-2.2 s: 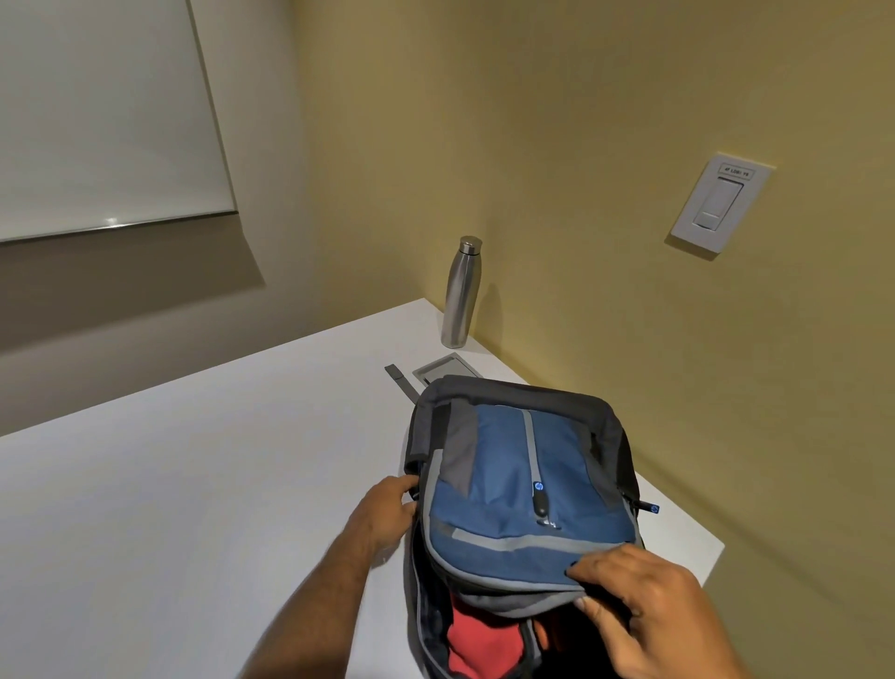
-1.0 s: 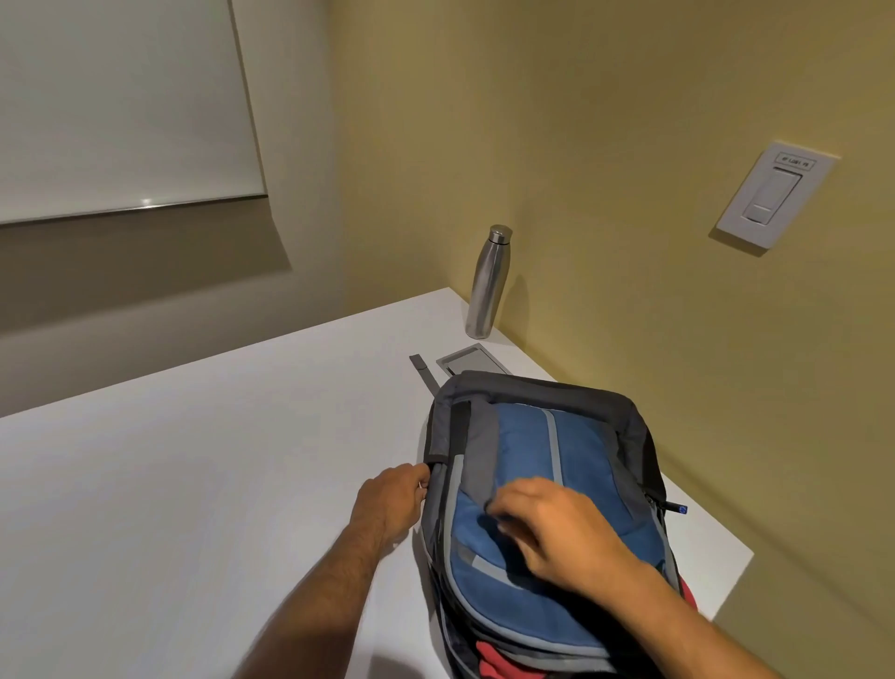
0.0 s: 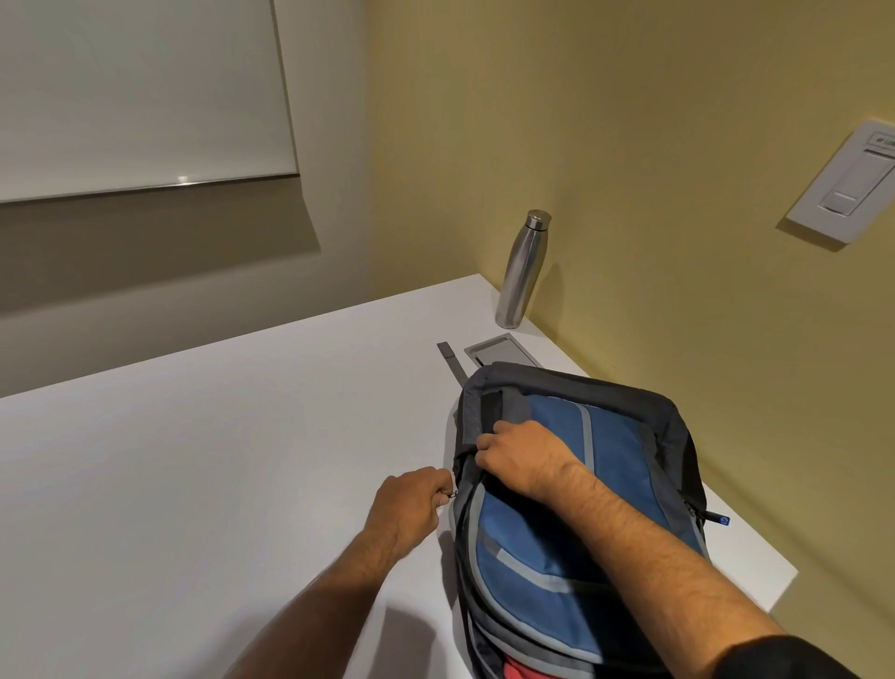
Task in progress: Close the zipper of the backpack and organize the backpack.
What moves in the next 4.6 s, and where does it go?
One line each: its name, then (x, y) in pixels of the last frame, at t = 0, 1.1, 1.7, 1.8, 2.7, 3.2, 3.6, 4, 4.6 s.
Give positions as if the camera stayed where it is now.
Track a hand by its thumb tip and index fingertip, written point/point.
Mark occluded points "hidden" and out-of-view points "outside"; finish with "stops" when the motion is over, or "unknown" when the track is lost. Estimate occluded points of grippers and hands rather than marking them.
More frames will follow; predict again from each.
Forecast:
blue and gray backpack: (579, 515) (581, 534) (585, 557) (586, 560) (583, 562) (583, 570) stops
left hand: (444, 489)/(448, 493) (436, 608)/(443, 608) (444, 647)/(455, 646) (444, 654)/(452, 652) (457, 625)/(469, 635) (456, 612)/(458, 625) (449, 613)/(449, 625) (452, 608)/(448, 632) outside
right hand: (487, 462)/(480, 449) (488, 464)/(481, 447) (476, 552)/(463, 523) (484, 653)/(477, 612) (473, 666)/(479, 670) outside outside outside outside

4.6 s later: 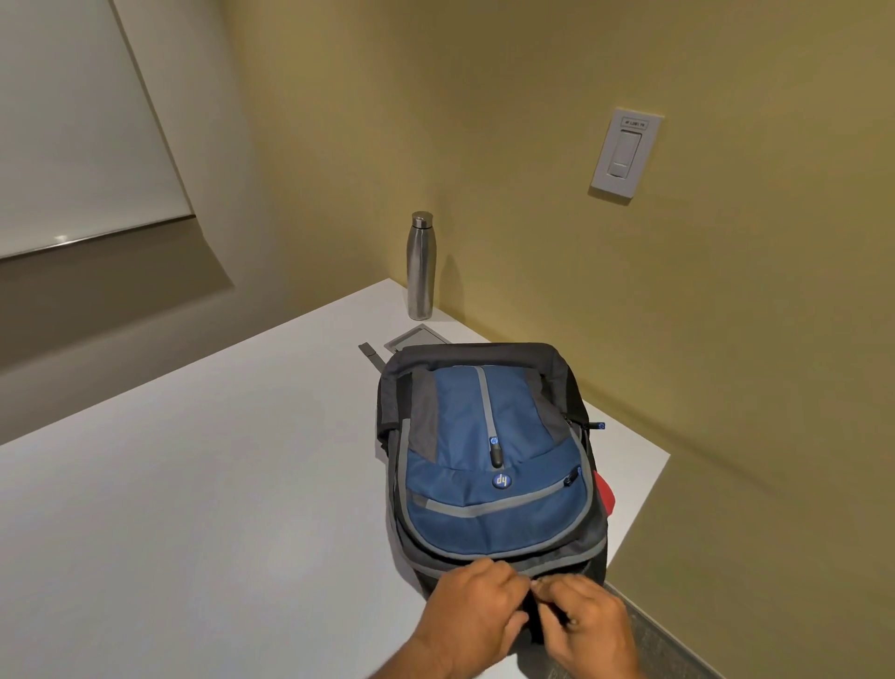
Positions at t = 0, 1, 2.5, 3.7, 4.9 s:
blue and gray backpack: (489, 479) (494, 476) (504, 451) (500, 463) (491, 467)
left hand: (526, 651)/(523, 615) (495, 669)/(499, 634) (581, 462)/(596, 464) (611, 565)/(591, 537) (582, 547)/(574, 544)
right hand: (545, 599)/(534, 594) (610, 550)/(605, 536) (591, 531)/(568, 480) (609, 550)/(607, 548) (608, 466)/(609, 458)

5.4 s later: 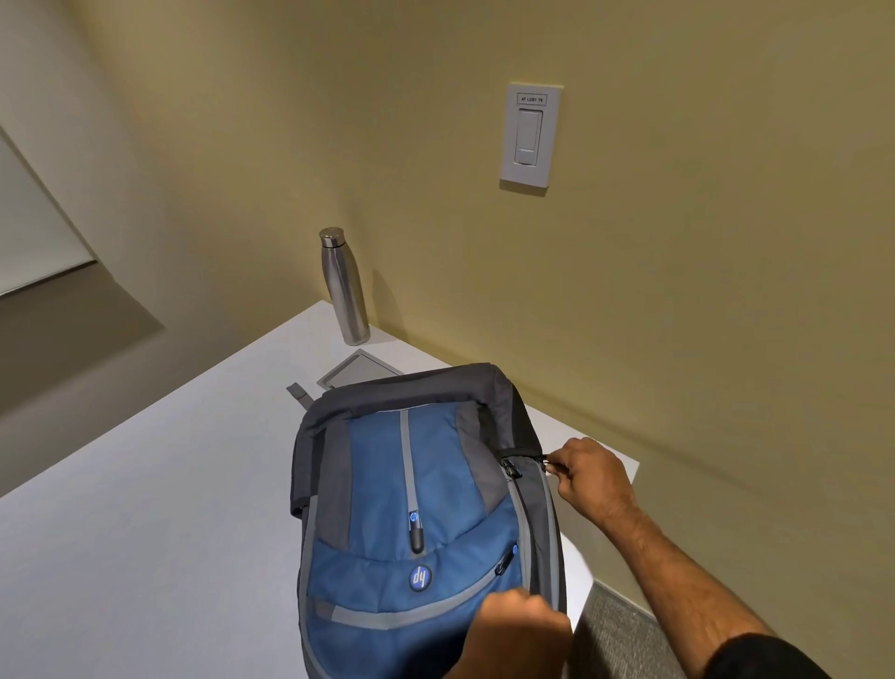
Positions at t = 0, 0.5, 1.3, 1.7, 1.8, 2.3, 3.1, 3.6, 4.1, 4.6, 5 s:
blue and gray backpack: (424, 535) (425, 534) (427, 537) (428, 536) (426, 534) (403, 521) (415, 435) (441, 402) (519, 363) (546, 346) (548, 346)
right hand: (562, 483)/(553, 473) (553, 481)/(548, 470) (553, 554)/(535, 491) (542, 533)/(525, 494) (538, 525)/(526, 503) (543, 497)/(536, 488) (515, 462)/(533, 412) (522, 434)/(539, 406) (592, 387)/(620, 364) (616, 359)/(638, 335) (616, 355)/(641, 332)

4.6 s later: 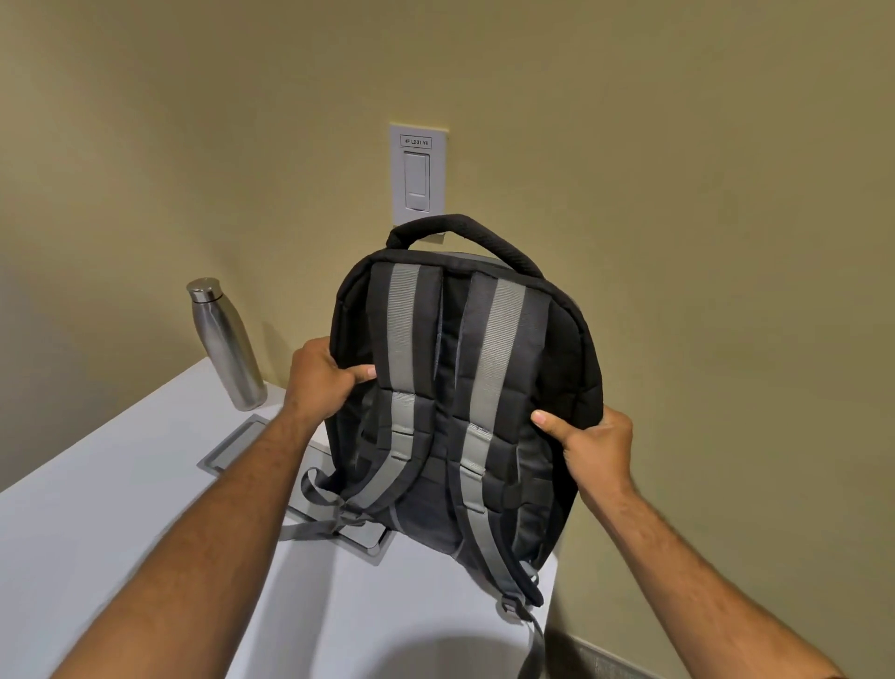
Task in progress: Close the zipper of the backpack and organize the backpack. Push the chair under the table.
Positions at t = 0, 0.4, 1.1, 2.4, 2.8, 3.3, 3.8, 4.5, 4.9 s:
left hand: (379, 369)/(360, 352) (385, 366)/(356, 339) (402, 450)/(353, 386) unknown
right hand: (532, 417)/(552, 390) (533, 411)/(555, 384) (551, 468)/(613, 410) unknown

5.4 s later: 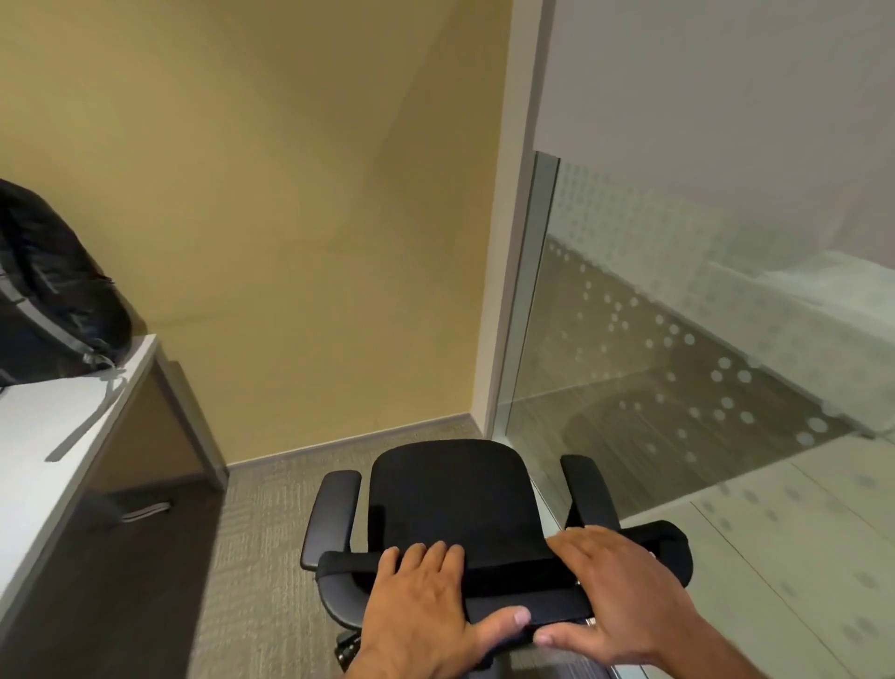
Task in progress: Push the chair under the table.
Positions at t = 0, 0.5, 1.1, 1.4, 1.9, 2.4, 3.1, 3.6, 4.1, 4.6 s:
black office chair: (468, 549) (438, 512) (401, 503) (363, 528) (295, 557) (203, 579) (96, 601) (68, 565) (47, 549) (23, 554)
left hand: (526, 607)/(462, 538) (500, 517)/(435, 486) (486, 482)/(412, 483) (474, 471)/(389, 484) (409, 475)/(348, 533) (309, 465)/(226, 527) (148, 495)/(38, 576) (75, 483)/outside (40, 484)/outside (11, 507)/outside
right hand: (534, 633)/(551, 550) (506, 538)/(509, 504) (501, 486)/(470, 456) (475, 484)/(442, 456) (406, 475)/(362, 440) (311, 471)/(257, 443) (168, 496)/(99, 474) (90, 484)/outside (55, 481)/outside (28, 501)/outside

